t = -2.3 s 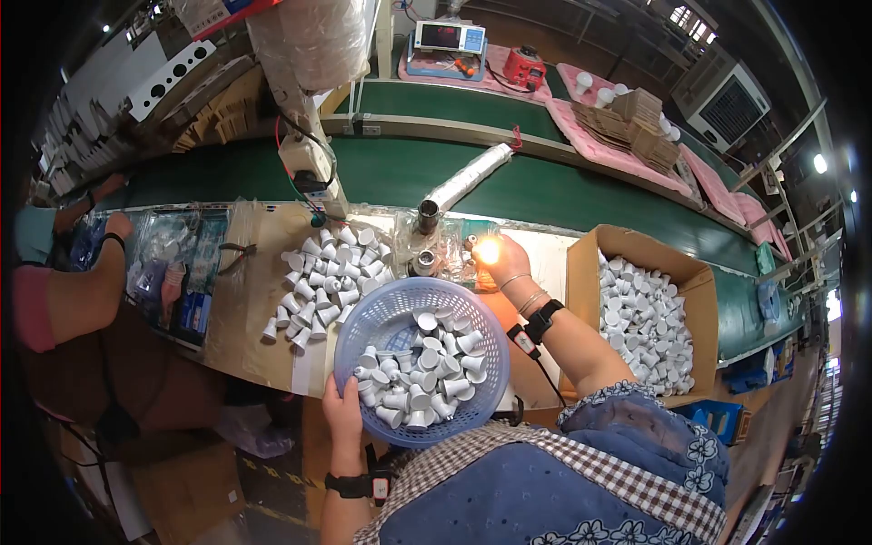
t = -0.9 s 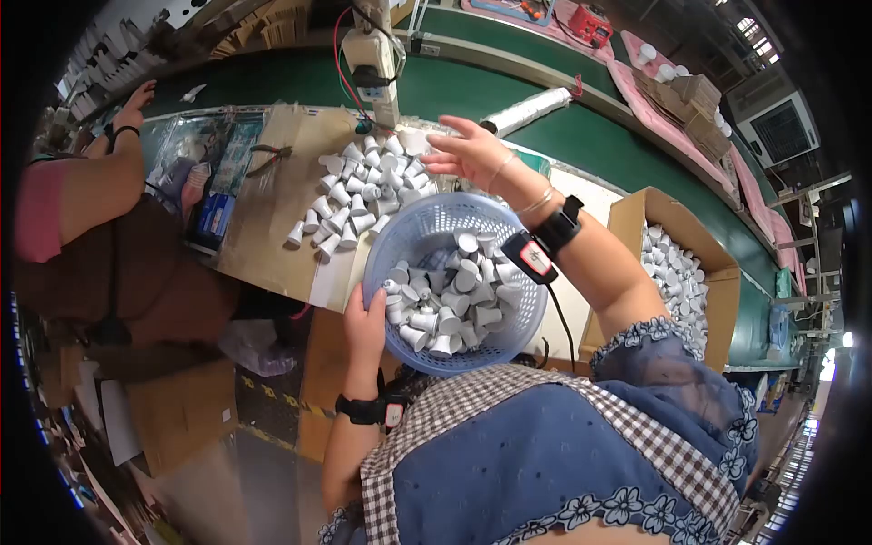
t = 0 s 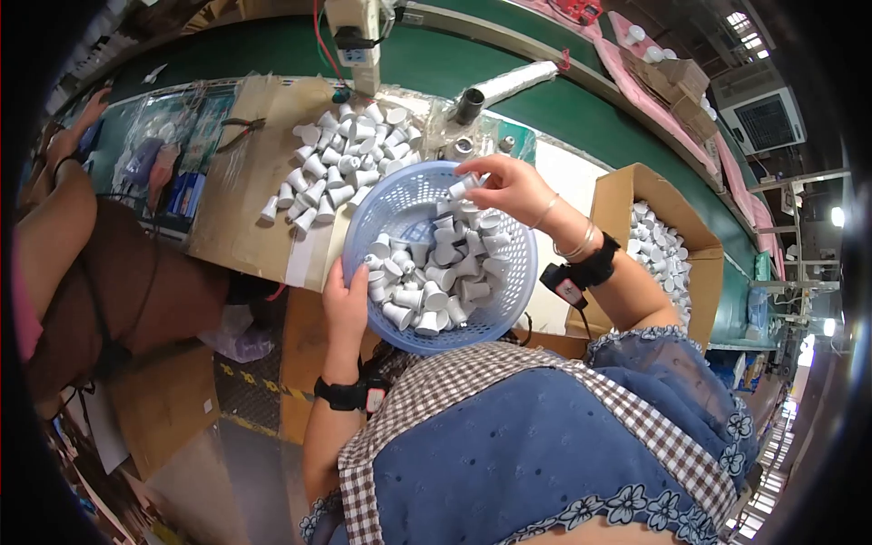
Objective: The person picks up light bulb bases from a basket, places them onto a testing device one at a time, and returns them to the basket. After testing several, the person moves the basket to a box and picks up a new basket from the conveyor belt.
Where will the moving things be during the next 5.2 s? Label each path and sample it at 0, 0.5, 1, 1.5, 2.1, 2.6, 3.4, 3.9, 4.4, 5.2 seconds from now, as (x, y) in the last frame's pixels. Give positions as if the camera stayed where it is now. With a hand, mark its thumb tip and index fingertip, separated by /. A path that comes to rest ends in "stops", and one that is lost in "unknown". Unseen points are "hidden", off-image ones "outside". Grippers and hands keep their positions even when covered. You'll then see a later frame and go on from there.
white light bulb base: (463, 187) (527, 154) (527, 154) (525, 153) (459, 109) hidden hidden hidden hidden hidden
pile of white bulb bases: (338, 161) (338, 161) (338, 161) (338, 161) (338, 161) (338, 161) (316, 150) (288, 149) (292, 146) (296, 143)
right hand: (470, 199)/(463, 180) (523, 160)/(526, 150) (511, 156)/(520, 151) (517, 145)/(519, 151) (466, 119)/(466, 100) (460, 152)/(455, 142) (469, 187)/(464, 160) (473, 185)/(468, 159) (468, 228)/(457, 218) (485, 222)/(471, 199)

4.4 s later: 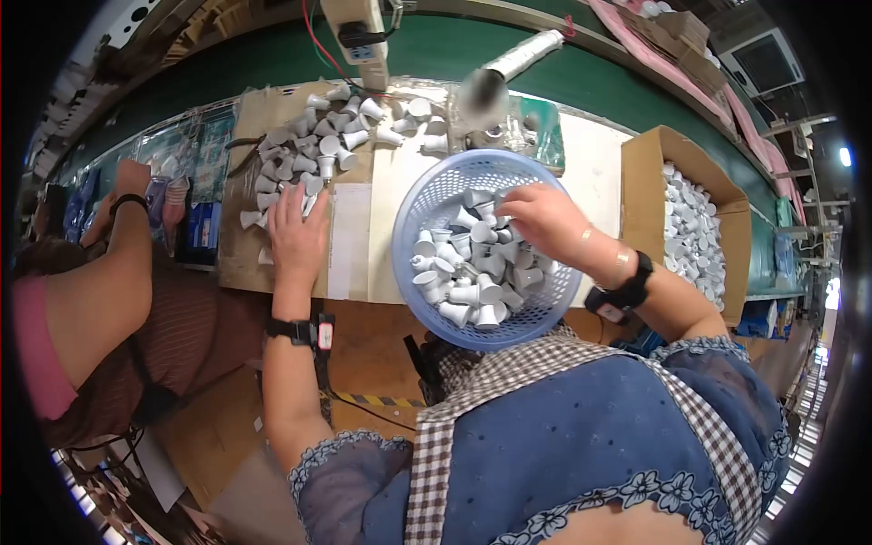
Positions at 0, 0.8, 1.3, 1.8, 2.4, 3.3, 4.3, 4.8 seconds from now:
white light bulb base: hidden (523, 201) (574, 170) (578, 159) (557, 138) (556, 132) (553, 125) (528, 116)
left hand: (323, 222)/(327, 198) (293, 247)/(275, 244) (292, 315)/(274, 317) (298, 241)/(274, 228) (434, 286)/(399, 260) (428, 281)/(388, 260) stops
right hand: (515, 220)/(503, 212) (533, 214)/(516, 192) (581, 185)/(573, 162) (585, 171)/(579, 148) (560, 147)/(559, 133) (557, 139)/(552, 132) (559, 141)/(551, 129) (536, 108)/(535, 114)

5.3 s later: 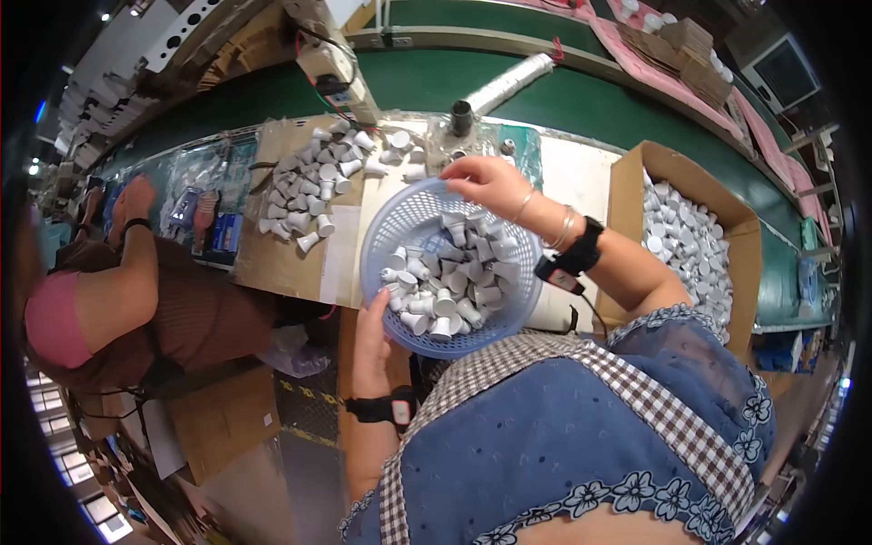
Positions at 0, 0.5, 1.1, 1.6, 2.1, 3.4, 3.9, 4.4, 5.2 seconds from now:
blue plastic basket: (452, 267) (456, 266) (574, 193) (699, 228) (687, 238) stops
green plastic basket: hidden hidden (801, 233) (801, 233) (801, 233) (801, 233) (794, 233) (788, 234) (784, 266)
left hand: (385, 291)/(383, 279) (407, 320)/(410, 296) (545, 236)/(549, 208) (692, 257)/(686, 239) (739, 220)/(739, 204) (801, 297)/(797, 288) unknown
right hand: (451, 183)/(445, 176) (634, 248)/(641, 233) (703, 331)/(709, 326) (745, 362)/(748, 358) (752, 418)/(752, 416) (821, 296)/(820, 296) unknown

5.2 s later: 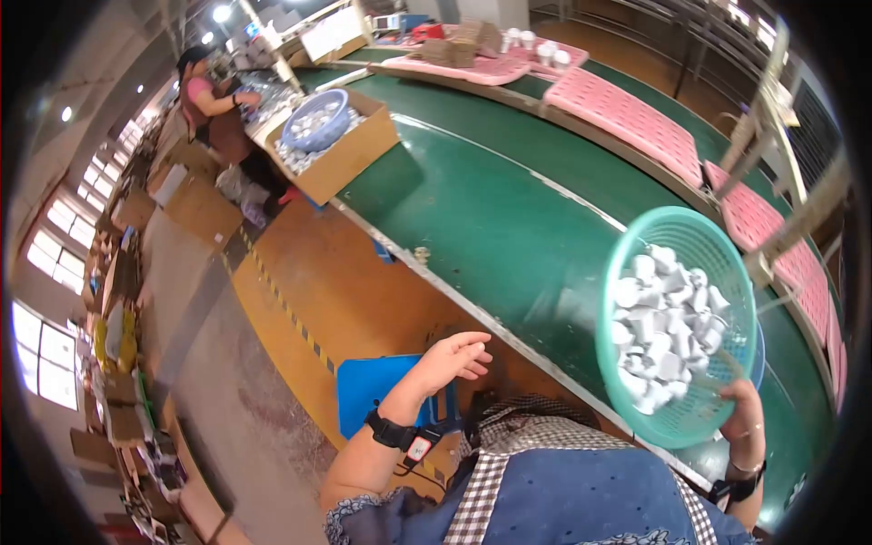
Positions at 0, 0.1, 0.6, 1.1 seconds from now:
green plastic basket: (677, 327) (634, 297) (363, 273) (256, 156)
left hand: (485, 349)/(492, 341) (450, 328)/(462, 319) (302, 285)/(320, 279) (218, 184)/(223, 177)
right hand: (729, 391)/(721, 355) (692, 346)/(680, 307) (398, 213)/(389, 205) (329, 109)/(339, 120)

